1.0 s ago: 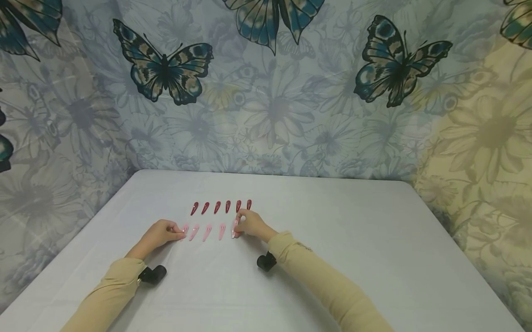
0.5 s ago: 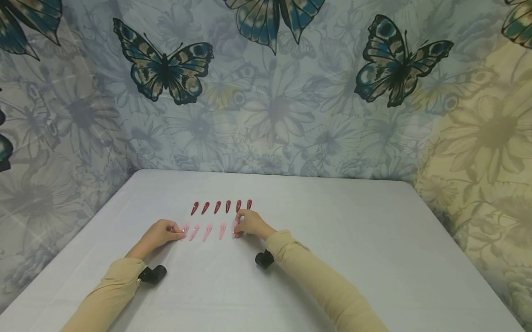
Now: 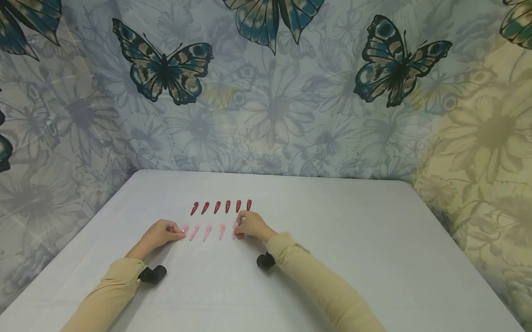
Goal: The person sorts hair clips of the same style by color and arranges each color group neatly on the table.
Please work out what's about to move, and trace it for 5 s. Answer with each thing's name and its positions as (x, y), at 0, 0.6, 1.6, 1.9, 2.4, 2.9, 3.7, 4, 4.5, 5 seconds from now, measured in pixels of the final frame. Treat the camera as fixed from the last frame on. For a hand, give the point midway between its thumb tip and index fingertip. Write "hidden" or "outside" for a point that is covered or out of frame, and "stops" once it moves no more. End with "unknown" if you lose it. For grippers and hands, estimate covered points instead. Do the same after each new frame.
pink hair clip: hidden hidden (309, 269) (309, 269) (309, 269) (307, 269) (308, 268) (307, 265) (303, 259) (292, 250)
right hand: (243, 230) (243, 229) (273, 235) (291, 238) (308, 256) (318, 270) (321, 264) (316, 261) (309, 253) (299, 245)

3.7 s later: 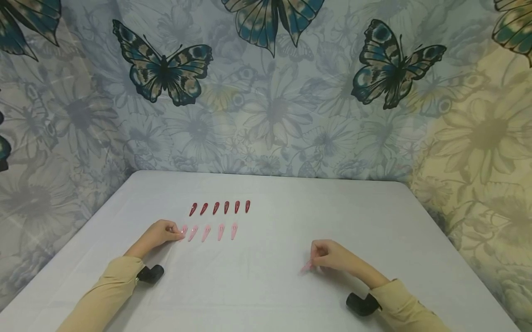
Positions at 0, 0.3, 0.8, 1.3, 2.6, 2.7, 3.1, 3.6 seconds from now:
pink hair clip: (307, 267) (306, 265) (301, 259) (291, 249) (256, 231) (254, 230) (247, 229) (246, 232)
right hand: (320, 264) (315, 261) (307, 253) (297, 245) (263, 227) (261, 227) (255, 227) (254, 230)

